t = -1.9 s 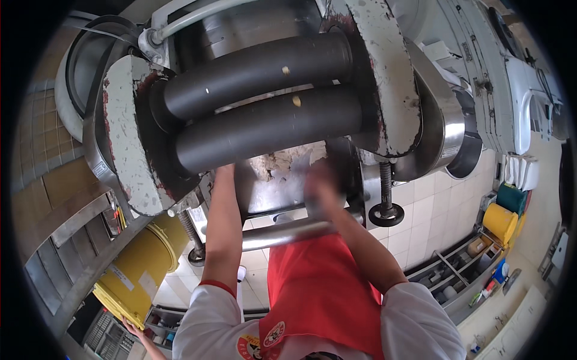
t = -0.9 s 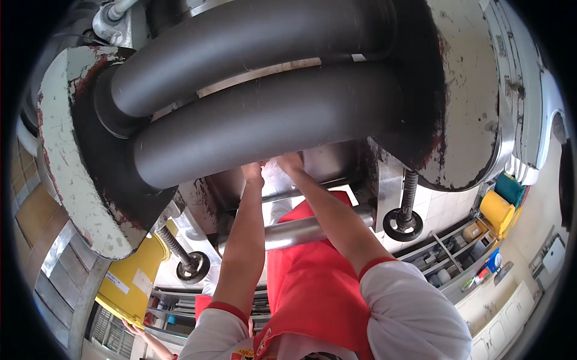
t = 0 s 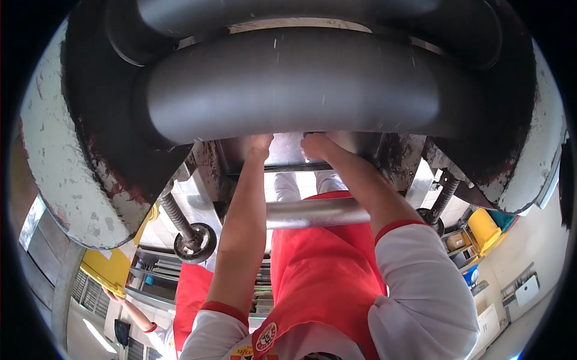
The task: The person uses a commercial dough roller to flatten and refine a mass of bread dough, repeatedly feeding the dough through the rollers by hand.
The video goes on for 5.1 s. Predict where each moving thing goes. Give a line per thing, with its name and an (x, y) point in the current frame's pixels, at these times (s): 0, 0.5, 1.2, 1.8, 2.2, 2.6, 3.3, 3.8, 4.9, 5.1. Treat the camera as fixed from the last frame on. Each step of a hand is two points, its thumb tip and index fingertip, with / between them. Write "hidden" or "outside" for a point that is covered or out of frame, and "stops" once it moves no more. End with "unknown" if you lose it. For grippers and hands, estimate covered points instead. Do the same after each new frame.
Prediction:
mass of white bread dough: hidden hidden hidden hidden (305, 132) (322, 143) (312, 50) (324, 45) (331, 72) (329, 86)
left hand: (272, 120)/(268, 119) (268, 119)/(266, 118) (275, 110)/(269, 103) (284, 110)/(272, 102) (282, 108)/(287, 109) (253, 134)/(274, 126) (272, 163)/(250, 146) (290, 117)/(255, 100) (296, 126)/(255, 100) (278, 137)/(262, 106)
right hand: (309, 153)/(309, 151) (293, 154)/(289, 151) (326, 98)/(334, 89) (314, 107)/(320, 97) (320, 102)/(314, 103) (356, 211)/(375, 194) unknown

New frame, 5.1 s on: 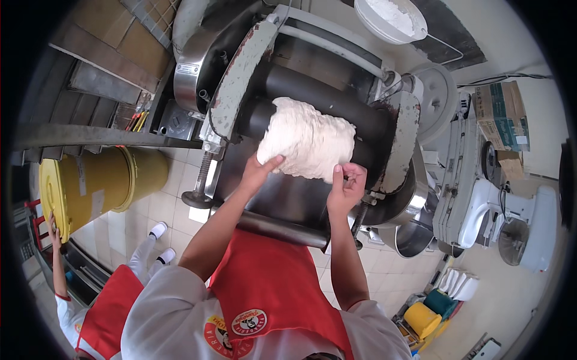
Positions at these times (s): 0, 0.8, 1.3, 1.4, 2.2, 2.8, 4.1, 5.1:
mass of white bread dough: (308, 140) (304, 143) (301, 145) (306, 135) (318, 137) (295, 143) (303, 143) (307, 129)
left hand: (278, 159)/(272, 148) (275, 122)/(290, 118) (268, 169)/(282, 172) (254, 158)/(258, 159) (280, 153)/(278, 156) (244, 198)/(240, 198) (279, 218)/(268, 190) (302, 169)/(286, 156)
right hand: (338, 166)/(345, 166) (318, 216)/(322, 213) (305, 139)/(316, 136) (319, 105)/(328, 103) (316, 155)/(325, 149) (302, 153)/(304, 154) (315, 198)/(328, 187) (320, 81)/(328, 83)

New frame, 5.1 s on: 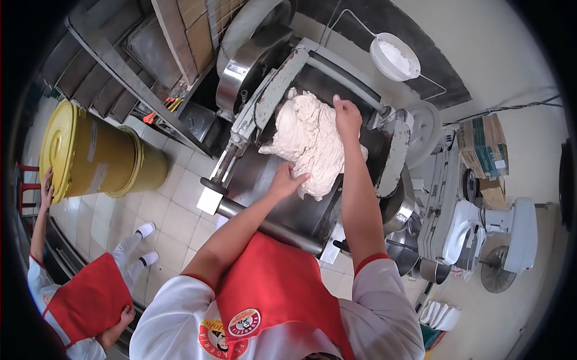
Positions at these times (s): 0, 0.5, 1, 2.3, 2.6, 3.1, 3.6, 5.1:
mass of white bread dough: (311, 140) (308, 136) (313, 140) (305, 140) (308, 143) (299, 143) (306, 147) (295, 144)
left hand: (303, 177)/(288, 165) (283, 166)/(261, 148) (280, 161)/(271, 149) (306, 179)/(294, 188) (320, 175)/(308, 189) (272, 166)/(263, 149) (286, 151)/(282, 146) (250, 142)/(261, 143)
right hand: (328, 101)/(333, 104) (305, 145)/(313, 140) (311, 115)/(320, 114) (329, 132)/(331, 136) (341, 123)/(346, 128) (273, 199)/(291, 192) (296, 175)/(297, 159) (303, 185)/(299, 171)

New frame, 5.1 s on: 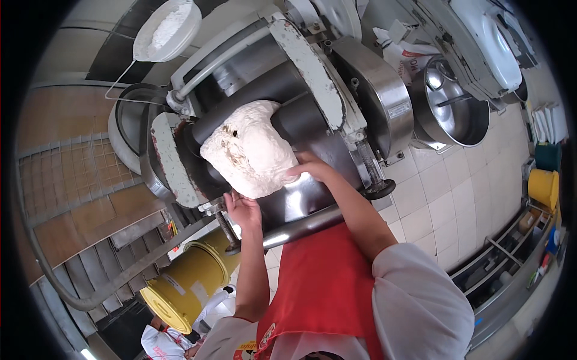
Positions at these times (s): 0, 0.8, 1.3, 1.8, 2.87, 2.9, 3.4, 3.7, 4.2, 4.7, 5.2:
mass of white bread dough: (251, 150) (250, 147) (275, 142) (275, 145) (298, 127) (305, 119) (278, 149) (290, 134) (292, 139) (281, 142) (284, 143)
left hand: (223, 193)/(231, 182) (239, 177)/(244, 165) (251, 165)/(260, 153) (268, 169)/(280, 172) (283, 173)/(272, 167) (286, 169)/(275, 161) (281, 200)/(283, 180) (292, 189)/(265, 172) (300, 195)/(272, 180) (297, 206)/(296, 185) (279, 187)/(266, 173)
right hand: (293, 171)/(283, 159) (287, 152)/(284, 155) (311, 152)/(310, 147) (309, 154)/(306, 155) (314, 158)/(315, 144) (312, 153)/(312, 139) (305, 201)/(299, 172) (303, 180)/(305, 158) (313, 183)/(327, 157) (306, 198)/(296, 177) (306, 181)/(312, 151)

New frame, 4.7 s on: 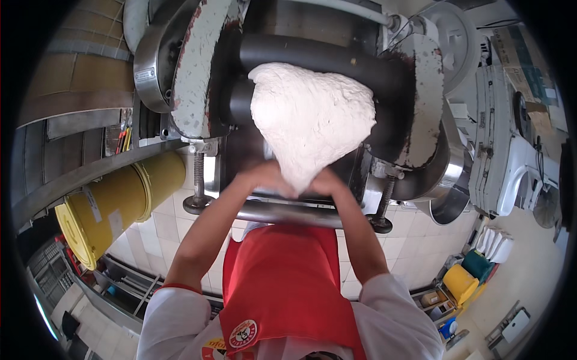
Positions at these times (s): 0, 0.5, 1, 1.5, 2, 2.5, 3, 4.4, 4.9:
mass of white bread dough: (310, 119) (308, 121) (304, 118) (299, 113) (297, 151) (315, 124) (315, 100) (321, 88) (313, 75)
left hand: (293, 195)/(296, 170) (281, 163)/(268, 137) (292, 171)/(282, 140) (293, 141)/(287, 126) (284, 131)/(280, 119) (300, 140)/(287, 123) (280, 161)/(260, 138) (285, 128)/(262, 106) (275, 117)/(265, 95)
right hand: (299, 188)/(296, 160) (307, 171)/(326, 146) (294, 163)/(311, 138) (290, 139)/(300, 123) (306, 129)/(310, 118) (334, 171)/(354, 157) (300, 52)/(312, 59) (332, 132)/(345, 120) (345, 92)/(353, 84)

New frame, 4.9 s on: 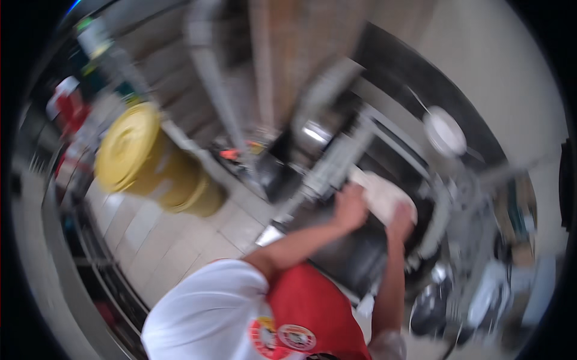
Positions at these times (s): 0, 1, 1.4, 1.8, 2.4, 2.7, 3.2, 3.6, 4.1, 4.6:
mass of white bread dough: (382, 196) (363, 212) (340, 234) (354, 232) (366, 210) (356, 210) (359, 222) (364, 220) (383, 202) (381, 198)
left hand: (367, 206)/(367, 192) (350, 198)/(363, 197) (348, 207)/(360, 206) (347, 220)/(359, 224) (320, 242)/(319, 244) (310, 226)/(309, 231) (337, 216)/(338, 216) (350, 221)/(359, 231) (344, 231)/(343, 239) (346, 201)/(358, 205)
right hand: (402, 209)/(406, 207) (378, 280)/(387, 276) (396, 295)/(395, 295) (366, 224)/(371, 225) (353, 224)/(361, 215) (334, 267)/(351, 264) (359, 246)/(358, 235) (379, 234)/(383, 226) (371, 205)/(375, 208) (389, 188)/(394, 189)

